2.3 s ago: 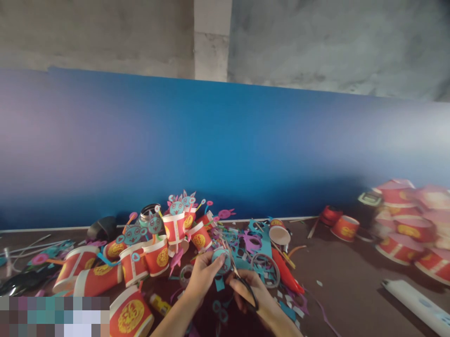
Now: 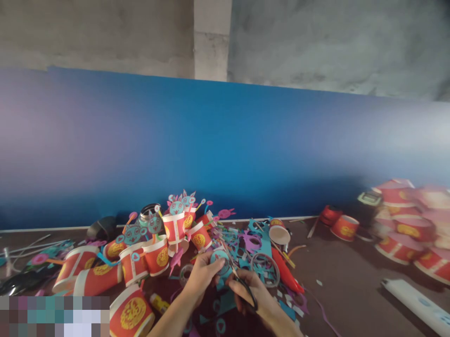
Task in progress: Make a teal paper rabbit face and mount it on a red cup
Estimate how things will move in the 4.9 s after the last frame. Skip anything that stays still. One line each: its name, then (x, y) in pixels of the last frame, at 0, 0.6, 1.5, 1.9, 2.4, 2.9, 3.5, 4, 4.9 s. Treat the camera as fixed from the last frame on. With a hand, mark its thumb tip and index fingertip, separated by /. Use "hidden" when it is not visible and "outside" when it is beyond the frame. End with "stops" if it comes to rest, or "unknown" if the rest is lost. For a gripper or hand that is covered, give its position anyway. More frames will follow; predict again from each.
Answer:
black-handled scissors: (239, 279) (239, 279) (239, 280) (238, 280) (238, 280) (241, 270) (241, 276) (228, 277) (238, 269)
teal paper rabbit face: (220, 261) (220, 261) (220, 263) (220, 263) (220, 263) (229, 269) (219, 291) (213, 284) (209, 285)
left hand: (226, 258)/(223, 267) (226, 258)/(223, 266) (225, 258)/(221, 270) (225, 260)/(222, 271) (223, 260)/(223, 270) (225, 263)/(226, 272) (215, 293)/(211, 308) (209, 293)/(210, 299) (202, 288)/(201, 295)
right hand: (228, 280)/(227, 288) (229, 281)/(229, 290) (229, 282)/(228, 287) (227, 282)/(228, 290) (229, 284)/(229, 293) (231, 273)/(234, 278) (231, 276)/(232, 274) (234, 294)/(228, 272) (241, 276)/(235, 261)

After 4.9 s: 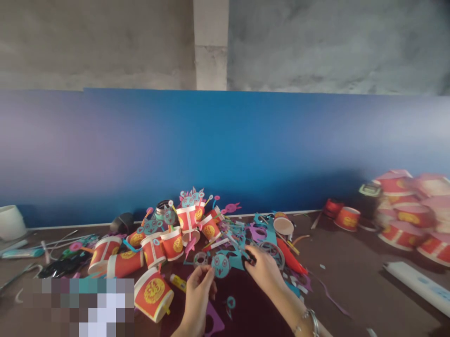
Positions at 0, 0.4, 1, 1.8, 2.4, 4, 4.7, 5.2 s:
teal paper rabbit face: (221, 265) (218, 262) (224, 266) (236, 255) (236, 256) (214, 262) stops
left hand: (215, 266)/(214, 275) (216, 266)/(212, 267) (221, 271)/(218, 271) (228, 309)/(233, 288) (226, 309)/(236, 292) (218, 258)/(216, 250) (215, 254)/(222, 255) (221, 255)/(223, 251)
right hand: (249, 261)/(243, 249) (249, 269)/(242, 254) (241, 260)/(239, 261) (242, 253)/(243, 256) (241, 253)/(243, 258) (256, 247)/(252, 244) (269, 261)/(266, 262) (266, 244)/(262, 234)

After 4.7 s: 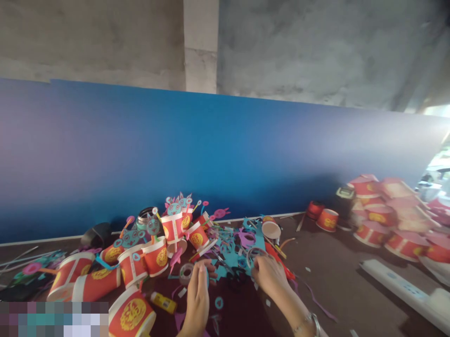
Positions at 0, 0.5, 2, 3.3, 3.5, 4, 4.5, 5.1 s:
teal paper rabbit face: (202, 276) (202, 276) (209, 282) (207, 279) (192, 265) (209, 276) (142, 286) (163, 269)
red paper cup with gold emblem: (131, 315) (131, 315) (131, 315) (131, 315) (131, 315) (131, 315) (140, 327) (203, 298)
small white piece of tape: hidden (251, 244) (221, 267) (219, 263) (208, 248) (221, 262) hidden hidden
left hand: (203, 266)/(210, 265) (209, 266)/(211, 261) (220, 275)/(221, 281) (218, 269)/(217, 275) (204, 255)/(203, 259) (222, 269)/(222, 275) (148, 280)/(145, 261) (200, 287)/(200, 282)
right hand: (258, 267)/(255, 269) (255, 251)/(251, 240) (227, 276)/(221, 273) (228, 266)/(226, 272) (245, 252)/(242, 254) (228, 269)/(228, 274) (239, 251)/(236, 251) (210, 306)/(215, 249)

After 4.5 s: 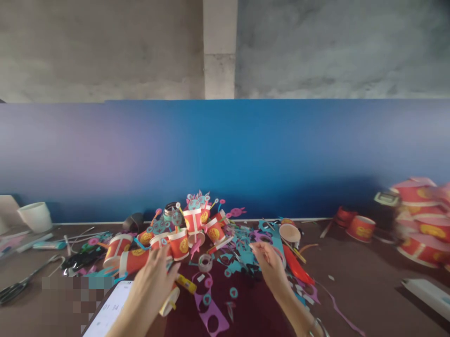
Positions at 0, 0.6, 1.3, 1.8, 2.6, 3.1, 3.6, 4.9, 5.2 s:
teal paper rabbit face: (169, 265) (186, 253) (205, 240) (207, 243) (211, 249) (211, 249) (209, 251) (210, 245) (211, 246)
red paper cup with gold emblem: (167, 298) (218, 282) (224, 266) (222, 272) (226, 283) (225, 282) (224, 294) (228, 272) (228, 275)
left hand: (174, 261)/(170, 246) (216, 270)/(216, 267) (220, 239)/(220, 242) (223, 246)/(220, 247) (222, 259)/(224, 255) (226, 252)/(224, 255) (227, 261)/(224, 261) (224, 250)/(223, 249) (224, 251)/(223, 251)
right hand: (253, 248)/(251, 248) (225, 288)/(230, 242) (222, 274)/(232, 232) (231, 236)/(232, 238) (232, 252)/(226, 254) (230, 253)/(225, 243) (224, 260)/(229, 261) (227, 246)/(227, 249) (228, 243)/(229, 251)

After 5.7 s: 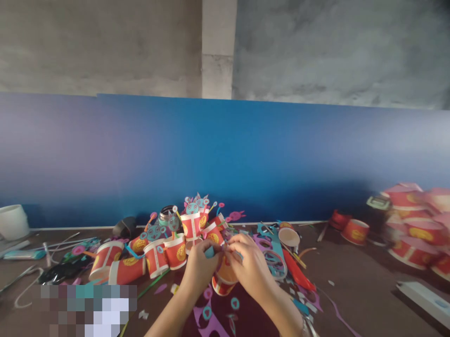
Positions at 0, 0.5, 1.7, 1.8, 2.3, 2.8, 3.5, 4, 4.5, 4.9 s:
teal paper rabbit face: (210, 251) (213, 256) (214, 257) (214, 257) (215, 258) (215, 259) (211, 253) (226, 246) (237, 246) (229, 254)
red paper cup with gold emblem: (224, 276) (228, 276) (227, 278) (227, 278) (226, 279) (226, 284) (232, 279) (234, 278) (233, 280) (235, 293)
left hand: (220, 253)/(222, 252) (220, 255)/(224, 254) (222, 255)/(224, 256) (222, 254)/(224, 254) (221, 257)/(225, 256) (223, 257)/(226, 256) (224, 255)/(223, 254) (223, 262)/(224, 242) (223, 258)/(219, 236) (228, 268)/(227, 247)
right hand: (230, 250)/(227, 258) (230, 251)/(227, 258) (232, 251)/(228, 261) (232, 251)/(230, 261) (232, 254)/(230, 264) (232, 255)/(229, 263) (244, 244)/(243, 249) (227, 250)/(233, 267) (244, 242)/(245, 248) (236, 253)/(233, 252)

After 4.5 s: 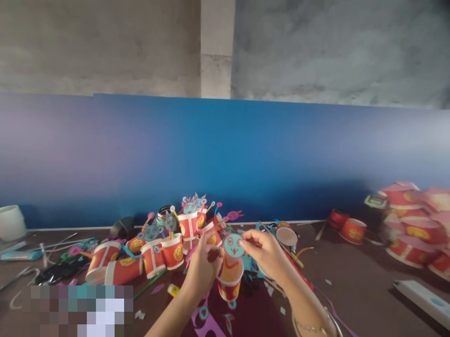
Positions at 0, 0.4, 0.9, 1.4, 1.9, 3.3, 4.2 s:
teal paper rabbit face: (233, 245) (226, 253) (226, 252) (226, 256) (223, 256) (221, 245) (221, 239)
red paper cup with gold emblem: (229, 280) (231, 292) (231, 293) (230, 302) (228, 301) (228, 283) (223, 268)
left hand: (220, 257)/(216, 236) (225, 268)/(224, 246) (227, 269)/(232, 260) (225, 276)/(233, 270) (235, 267)/(231, 270) (228, 252)/(225, 257) (224, 276)/(218, 239)
right hand: (240, 241)/(241, 247) (233, 253)/(230, 252) (233, 252)/(231, 252) (233, 256)/(231, 255) (231, 258)/(228, 258) (230, 294)/(222, 263) (222, 273)/(221, 250)

